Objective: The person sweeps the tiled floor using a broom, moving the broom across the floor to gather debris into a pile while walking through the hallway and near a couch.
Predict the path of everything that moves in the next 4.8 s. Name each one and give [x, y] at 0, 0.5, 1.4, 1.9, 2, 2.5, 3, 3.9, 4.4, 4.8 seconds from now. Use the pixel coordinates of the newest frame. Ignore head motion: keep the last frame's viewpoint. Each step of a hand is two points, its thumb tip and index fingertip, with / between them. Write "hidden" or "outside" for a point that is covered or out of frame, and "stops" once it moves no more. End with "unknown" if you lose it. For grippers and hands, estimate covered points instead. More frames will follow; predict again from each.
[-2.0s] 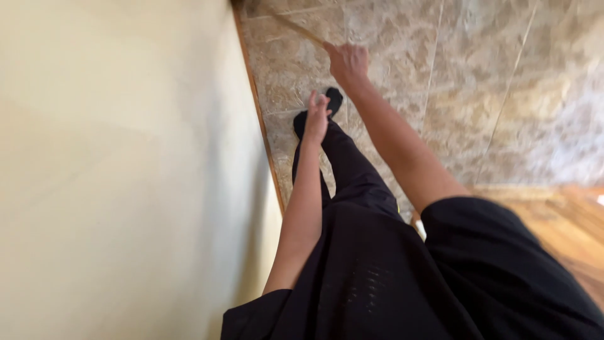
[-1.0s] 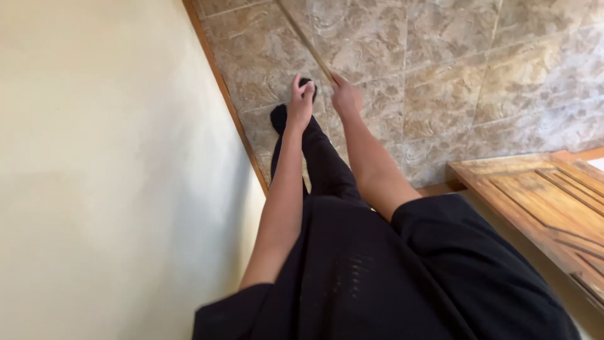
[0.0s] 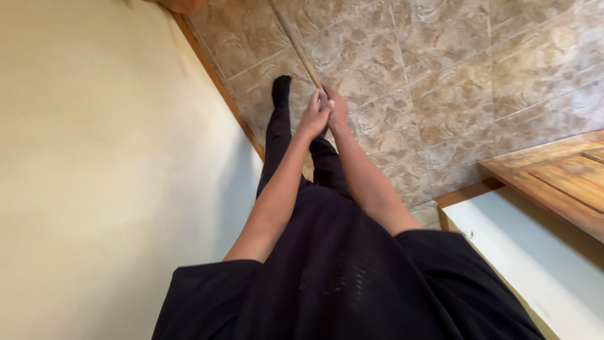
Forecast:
wooden-handled broom with black bristles: [293, 40] outside [399, 75] [287, 40] [286, 51] [413, 97] [357, 19] outside [402, 2] [441, 17]
left hand: [333, 103]/[317, 89] [290, 66]/[286, 58] [352, 87]/[356, 81] [331, 98]/[329, 86] [330, 95]/[328, 86] [379, 117]/[381, 110] [371, 73]/[349, 66] outside [411, 44]/[396, 37] [406, 60]/[395, 47]
right hand: [323, 92]/[325, 84] [293, 27]/[290, 21] [377, 121]/[380, 122] [312, 101]/[313, 102] [316, 104]/[315, 107] [400, 135]/[399, 137] [375, 84]/[376, 79] outside [392, 55]/[390, 63] [410, 71]/[409, 74]

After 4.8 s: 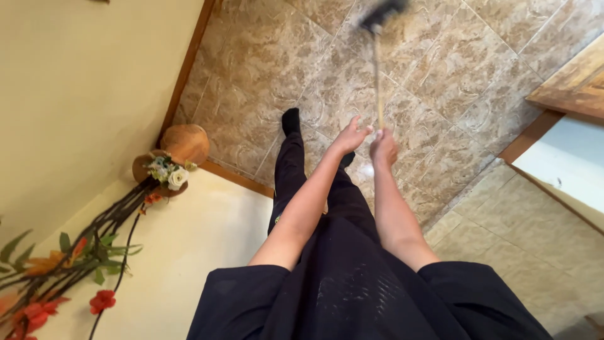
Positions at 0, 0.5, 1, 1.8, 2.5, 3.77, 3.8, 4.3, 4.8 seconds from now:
wooden-handled broom with black bristles: [378, 74] [287, 39] outside [354, 86] [313, 56] outside outside outside outside
left hand: [370, 127]/[356, 113] [336, 103]/[320, 92] [300, 86]/[287, 77] [335, 125]/[321, 114] [354, 104]/[337, 88] [329, 64]/[318, 42] [327, 61]/[314, 38] [288, 32]/[284, 24] [292, 46]/[289, 38]
right hand: [379, 132]/[380, 130] [324, 104]/[325, 99] outside/[300, 2] [354, 138]/[357, 135] [352, 119]/[353, 117] [321, 70]/[319, 72] [315, 66]/[315, 65] [322, 3]/[321, 5] [297, 49]/[296, 55]

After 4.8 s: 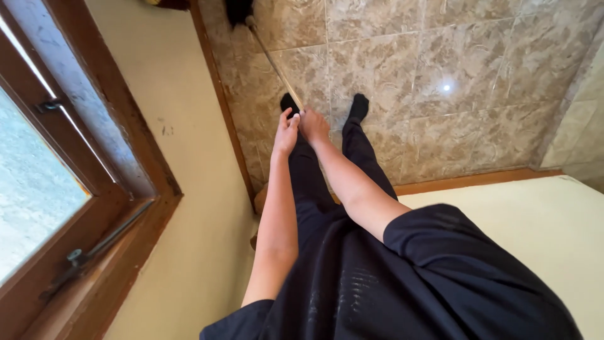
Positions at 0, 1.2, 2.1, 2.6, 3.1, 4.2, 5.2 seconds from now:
wooden-handled broom with black bristles: [274, 64] [392, 106] [466, 59] [432, 91] [433, 102] [389, 108] [477, 109]
left hand: [299, 117]/[293, 108] [388, 133]/[369, 124] [391, 135]/[379, 126] [414, 128]/[400, 121] [417, 133]/[402, 124] [424, 133]/[410, 128] [444, 141]/[435, 133]
right hand: [304, 113]/[306, 113] [412, 138]/[412, 137] [475, 70]/[475, 63] [451, 115]/[446, 107] [480, 116]/[478, 114] [434, 135]/[429, 129] [463, 160]/[473, 153]

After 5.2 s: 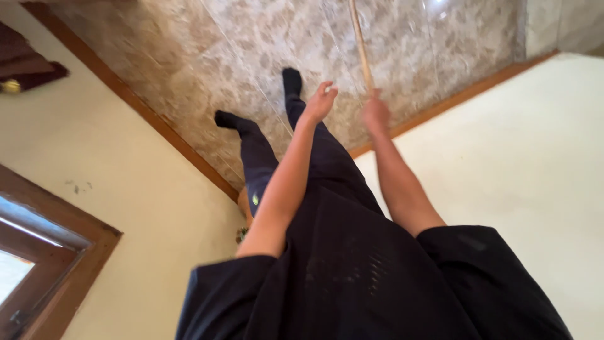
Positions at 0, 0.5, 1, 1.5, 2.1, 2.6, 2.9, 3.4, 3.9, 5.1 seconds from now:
wooden-handled broom with black bristles: [360, 40] [376, 58] outside outside outside outside outside outside outside outside
left hand: [335, 89]/[330, 83] [332, 93]/[327, 86] [270, 41]/[266, 38] outside outside outside outside outside outside outside
right hand: [369, 98]/[378, 86] [340, 91]/[348, 93] [271, 27]/[277, 30] [343, 7]/[348, 2] outside outside outside outside outside outside

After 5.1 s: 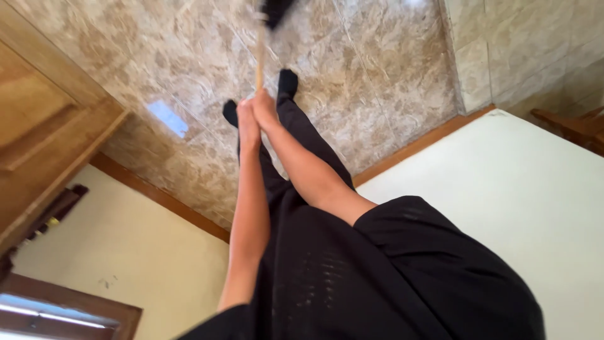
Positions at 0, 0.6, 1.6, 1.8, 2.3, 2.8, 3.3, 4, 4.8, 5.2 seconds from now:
wooden-handled broom with black bristles: [261, 55] [305, 28] [234, 15] [206, 38] [204, 75] outside outside outside outside outside
left hand: [251, 98]/[253, 98] [315, 82]/[310, 75] [261, 73]/[256, 69] [239, 58]/[239, 60] [238, 39]/[237, 42] outside outside outside outside outside
right hand: [249, 90]/[257, 90] [312, 68]/[315, 53] [268, 63]/[268, 50] [253, 77]/[249, 66] [246, 39]/[243, 40] outside outside outside outside outside

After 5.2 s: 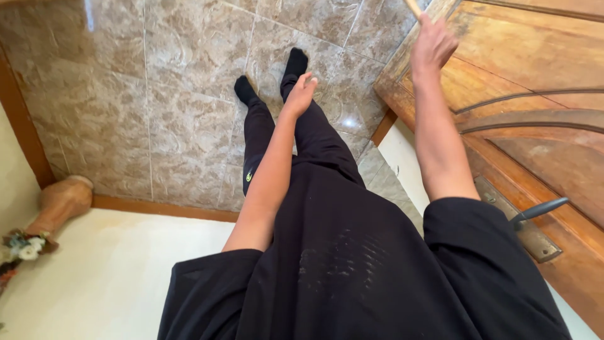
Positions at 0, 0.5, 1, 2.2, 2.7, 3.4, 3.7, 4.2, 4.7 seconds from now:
wooden-handled broom with black bristles: [412, 7] [221, 68] [246, 42] [160, 69] outside outside [374, 45] [391, 100] [362, 35]
left hand: [316, 80]/[311, 73] [282, 83]/[274, 83] [269, 90]/[259, 80] [232, 54]/[228, 59] outside [305, 41]/[302, 31] [353, 89]/[349, 79] [373, 120]/[369, 104] [341, 59]/[335, 39]
right hand: [428, 18]/[425, 30] [291, 102]/[290, 99] [301, 64]/[301, 62] [239, 74]/[241, 70] outside [313, 48]/[309, 59] [347, 83]/[334, 82] [367, 112]/[368, 119] [332, 36]/[332, 45]

